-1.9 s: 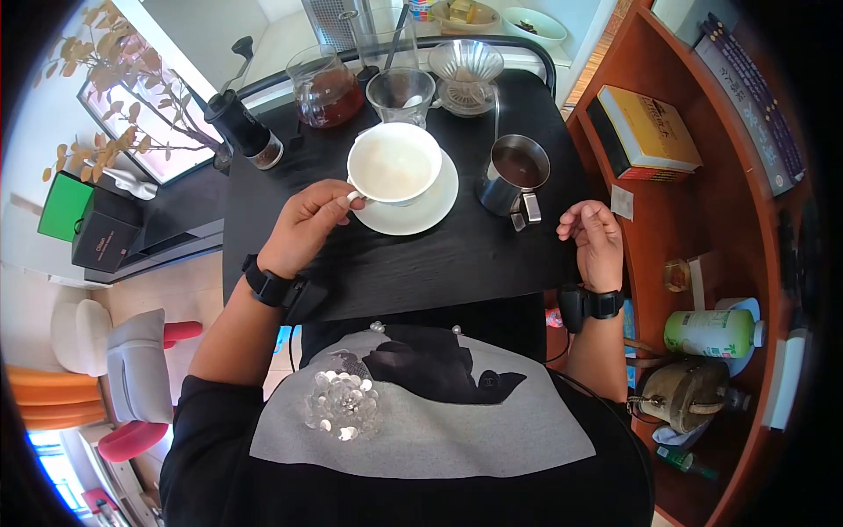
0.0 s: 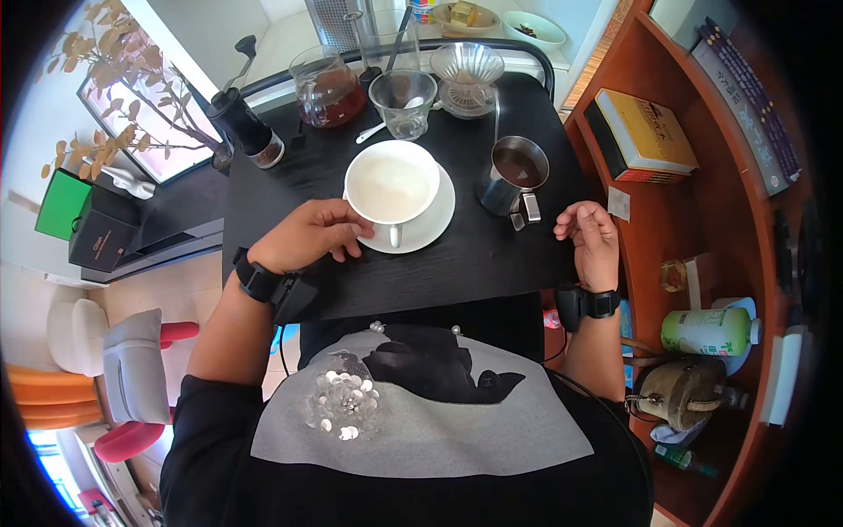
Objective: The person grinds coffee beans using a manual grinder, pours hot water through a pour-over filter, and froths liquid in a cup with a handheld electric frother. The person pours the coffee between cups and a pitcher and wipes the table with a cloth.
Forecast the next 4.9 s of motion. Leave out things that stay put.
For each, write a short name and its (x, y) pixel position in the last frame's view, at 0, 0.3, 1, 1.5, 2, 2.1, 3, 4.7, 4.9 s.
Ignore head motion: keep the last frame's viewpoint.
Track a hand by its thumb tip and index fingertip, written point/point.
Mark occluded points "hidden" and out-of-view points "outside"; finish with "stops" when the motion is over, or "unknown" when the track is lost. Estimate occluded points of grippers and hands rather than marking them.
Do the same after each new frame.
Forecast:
steel gooseneck kettle: (512, 175) (512, 175) (512, 175) (511, 176) (511, 180) (511, 186) (526, 183) stops
left hand: (358, 228)/(368, 232) (325, 157)/(334, 161) (324, 144)/(334, 148) unknown

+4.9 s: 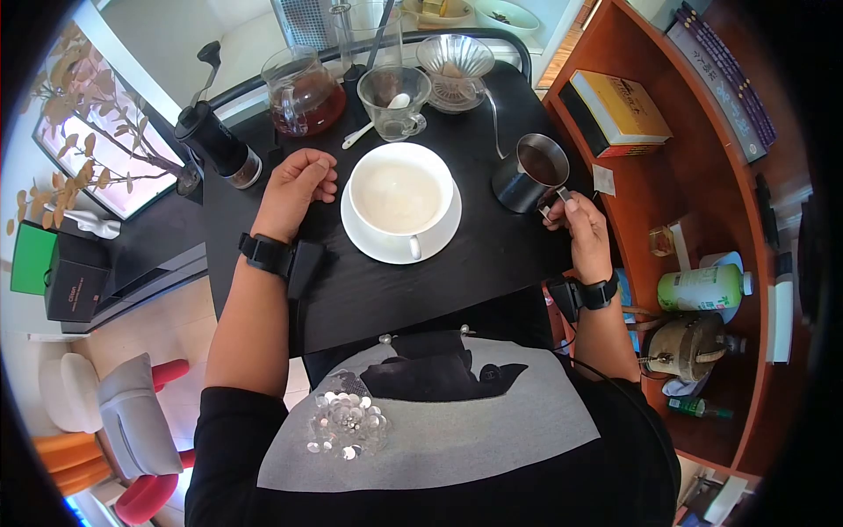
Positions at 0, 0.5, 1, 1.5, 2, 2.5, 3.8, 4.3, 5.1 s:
steel gooseneck kettle: (531, 173) (531, 173) (531, 174) (530, 173) (529, 172) (529, 173) (509, 178) stops
black manual coffee grinder: (217, 144) (217, 144) (217, 144) (217, 144) (217, 144) (217, 144) (245, 189) (221, 196) (252, 174)
right hand: (570, 200)/(555, 213) (570, 202)/(555, 209) (566, 203)/(553, 209) (566, 201)/(550, 208) (567, 200)/(551, 206) (574, 204)/(560, 209) (279, 87)/(250, 75) (220, 324)/(184, 298) (248, 92)/(243, 70)

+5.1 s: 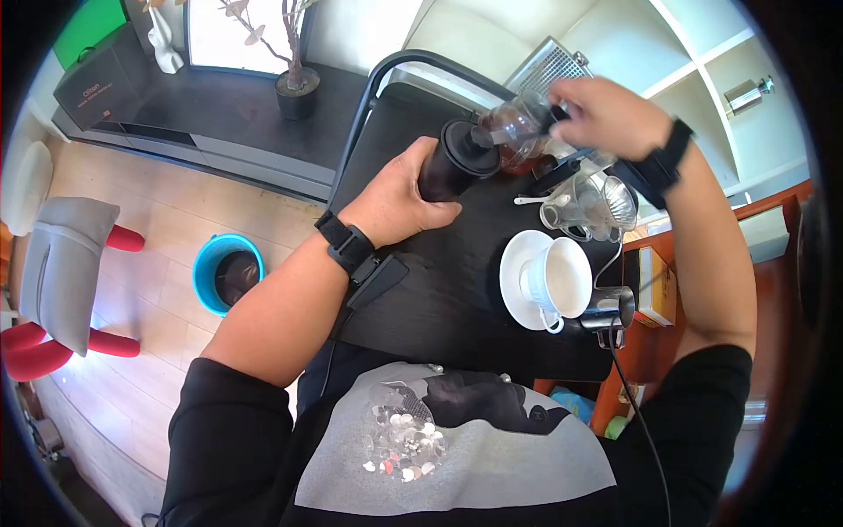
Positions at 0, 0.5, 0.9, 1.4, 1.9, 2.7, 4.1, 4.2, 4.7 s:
black manual coffee grinder: (456, 163) (453, 161) (451, 159) (447, 155) (442, 161) (444, 152) stops
right hand: (561, 132)/(562, 108) (421, 263)/(393, 229) (413, 47)/(416, 28) (585, 245)/(576, 196) (351, 115)/(345, 92) (571, 274)/(560, 224) (552, 306)/(530, 253) (507, 313)/(474, 266) (401, 37)/(405, 22)

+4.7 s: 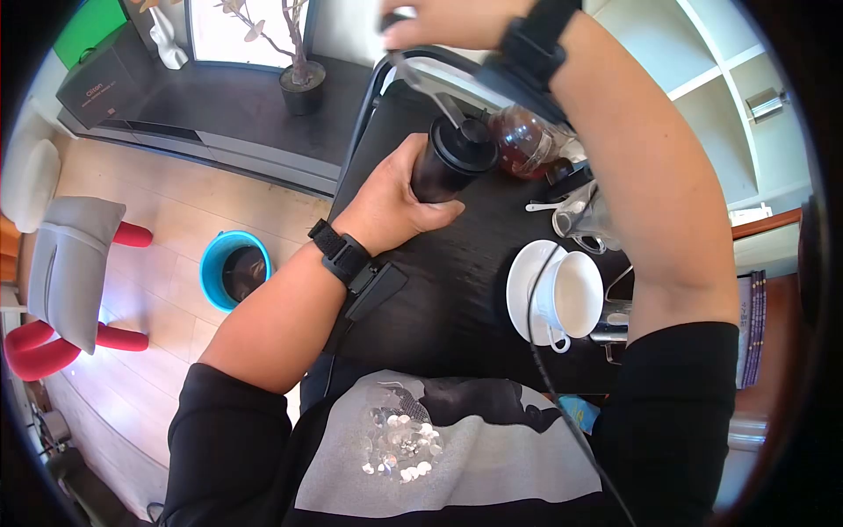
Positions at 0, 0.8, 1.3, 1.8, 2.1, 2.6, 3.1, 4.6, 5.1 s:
black manual coffee grinder: (450, 161) (479, 194) (569, 204) (603, 215) stops
left hand: (459, 207)/(448, 151) (457, 202)/(444, 149) (473, 165)/(460, 128) (430, 202)/(407, 152) (523, 253)/(519, 243) (650, 267)/(635, 244) (637, 248)/(623, 231) (637, 254)/(632, 234) (652, 246)/(644, 219)
right hand: (397, 34)/(403, 16) (600, 189)/(601, 133) (641, 367)/(640, 353) (631, 362)/(633, 348) (625, 361)/(613, 361) (621, 370)/(610, 372) unknown

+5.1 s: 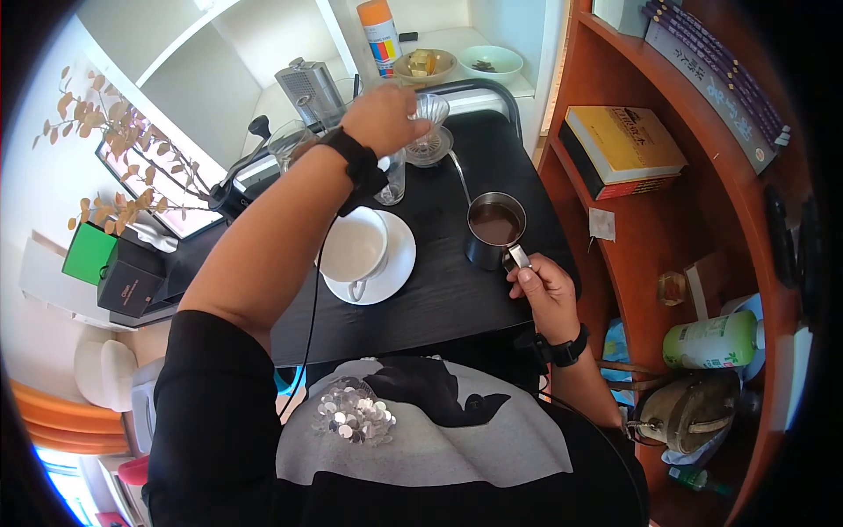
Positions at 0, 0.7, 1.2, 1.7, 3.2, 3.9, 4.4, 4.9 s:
clear ribbed pour-over dripper: (424, 123) (424, 109) (370, 124) (370, 133) (362, 139) (375, 136) (395, 137) (387, 140)
left hand: (428, 130)/(404, 120) (440, 111)/(429, 64) (377, 134)/(382, 85) (377, 148)/(383, 95) (313, 118)/(307, 106) (348, 164)/(354, 166) (360, 165)/(365, 163) (368, 119)/(385, 82)

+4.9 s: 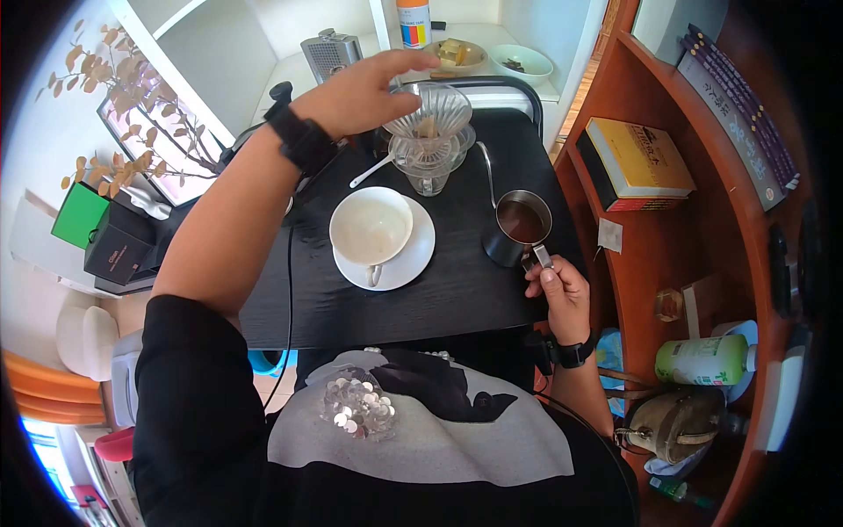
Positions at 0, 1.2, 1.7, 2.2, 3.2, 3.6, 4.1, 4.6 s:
clear ribbed pour-over dripper: (427, 123) (422, 121) (423, 121) (424, 122) (420, 121) (414, 115) (408, 117) (408, 118)
left hand: (412, 98)/(432, 64) (420, 128)/(443, 75) (446, 142)/(435, 75) (451, 138)/(434, 83) (427, 137)/(436, 76) (435, 129)/(418, 71) (423, 123)/(404, 71) (421, 124)/(406, 76)

